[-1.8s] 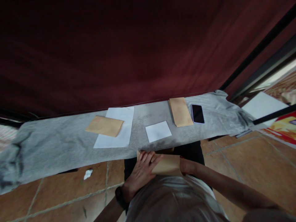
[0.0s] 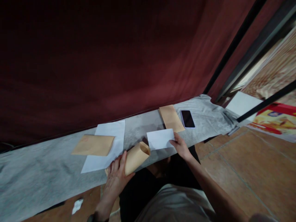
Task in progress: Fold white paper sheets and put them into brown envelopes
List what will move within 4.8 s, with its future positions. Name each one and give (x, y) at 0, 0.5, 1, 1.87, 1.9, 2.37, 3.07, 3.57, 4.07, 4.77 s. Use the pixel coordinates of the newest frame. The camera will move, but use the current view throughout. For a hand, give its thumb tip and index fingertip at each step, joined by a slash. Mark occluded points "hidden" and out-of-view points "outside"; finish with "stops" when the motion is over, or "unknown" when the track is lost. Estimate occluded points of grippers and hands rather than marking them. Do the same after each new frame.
brown envelope: (130, 160) (132, 158) (133, 157) (145, 157) (145, 157) (145, 158) (146, 157) (146, 156) (146, 157) (146, 140)
folded white paper: (161, 139) (161, 146) (163, 147) (164, 151) (164, 151) (163, 150) (163, 147) (164, 147) (165, 149) hidden
left hand: (129, 170)/(125, 153) (131, 165)/(129, 149) (132, 164)/(131, 148) (143, 164)/(143, 149) (144, 164)/(143, 149) (146, 168)/(145, 149) (148, 168)/(147, 148) (147, 165)/(146, 147) (146, 166)/(147, 148) (148, 156)/(148, 154)
right hand: (170, 141)/(169, 136) (172, 143)/(170, 144) (172, 145)/(171, 148) (164, 150)/(162, 155) (163, 150)/(161, 155) (162, 151)/(162, 158) (162, 152)/(160, 154) (163, 152)/(163, 143) (163, 154)/(163, 153) (162, 149)/(161, 146)

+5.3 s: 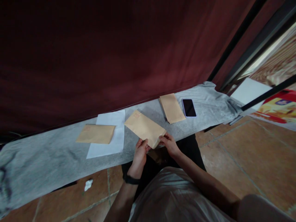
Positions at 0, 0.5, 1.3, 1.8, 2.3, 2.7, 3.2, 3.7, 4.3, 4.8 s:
left hand: (149, 140)/(147, 139) (142, 136)/(142, 132) (150, 118)/(148, 111) (152, 126)/(151, 119) (154, 138)/(154, 129) (149, 146)/(150, 138) (148, 144)/(151, 138) (148, 144)/(151, 138) (148, 135)/(150, 132) (149, 125)/(149, 118)
right hand: (159, 137)/(159, 135) (162, 134)/(158, 130) (155, 142)/(150, 136) (155, 142)/(150, 137) (155, 142)/(150, 137) (154, 137)/(149, 132) (148, 123)/(145, 116) (151, 132)/(148, 125) (157, 144)/(151, 137) (156, 143)/(151, 137)

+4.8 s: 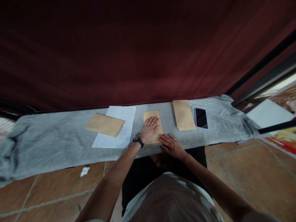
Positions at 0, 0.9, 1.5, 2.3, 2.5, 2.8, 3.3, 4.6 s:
left hand: (158, 127)/(159, 120) (152, 144)/(155, 138) (149, 144)/(154, 139) (155, 149)/(157, 141) (155, 150)/(157, 141) (157, 143)/(159, 136) (159, 126)/(159, 119) (158, 148)/(158, 140)

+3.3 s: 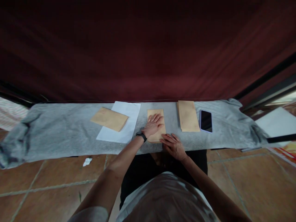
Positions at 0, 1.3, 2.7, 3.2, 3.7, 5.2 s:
left hand: (162, 125)/(163, 118) (160, 147)/(161, 138) (155, 140)/(158, 135) stops
right hand: (165, 146)/(160, 140) (165, 145)/(160, 141) (163, 140)/(161, 137) (158, 151)/(157, 141) (157, 149)/(156, 140) (161, 143)/(158, 137)

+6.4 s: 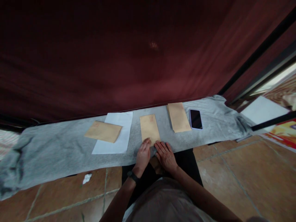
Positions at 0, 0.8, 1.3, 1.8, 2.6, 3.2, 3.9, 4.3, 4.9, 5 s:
left hand: (149, 149)/(153, 142) (154, 154)/(155, 145) (151, 155)/(153, 145) (157, 128)/(156, 122) (152, 151)/(154, 141) (153, 157)/(152, 145) (153, 153)/(152, 143) (157, 133)/(156, 125) (156, 139)/(156, 130) (155, 144)/(157, 135)
right hand: (157, 154)/(154, 145) (163, 156)/(158, 146) (155, 156)/(153, 146) (152, 155)/(151, 145) (153, 155)/(152, 146) (158, 153)/(155, 145) stops

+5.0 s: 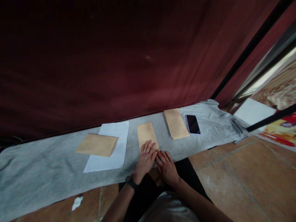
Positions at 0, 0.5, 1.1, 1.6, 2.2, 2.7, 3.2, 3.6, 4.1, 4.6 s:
left hand: (154, 154)/(156, 144) (153, 166)/(153, 154) (152, 166)/(153, 154) (150, 167)/(153, 154) (155, 153)/(155, 143) (145, 152)/(142, 143) (146, 153)/(139, 144) (141, 146)/(146, 143) (156, 153)/(155, 151) (152, 154)/(148, 156)
right hand: (156, 164)/(154, 155) (157, 164)/(154, 154) (156, 165)/(153, 154) (155, 165)/(153, 154) (155, 165)/(153, 156) (154, 164)/(150, 155) (153, 162)/(150, 154) (159, 150)/(154, 145) (158, 151)/(159, 153) (160, 161)/(156, 152)

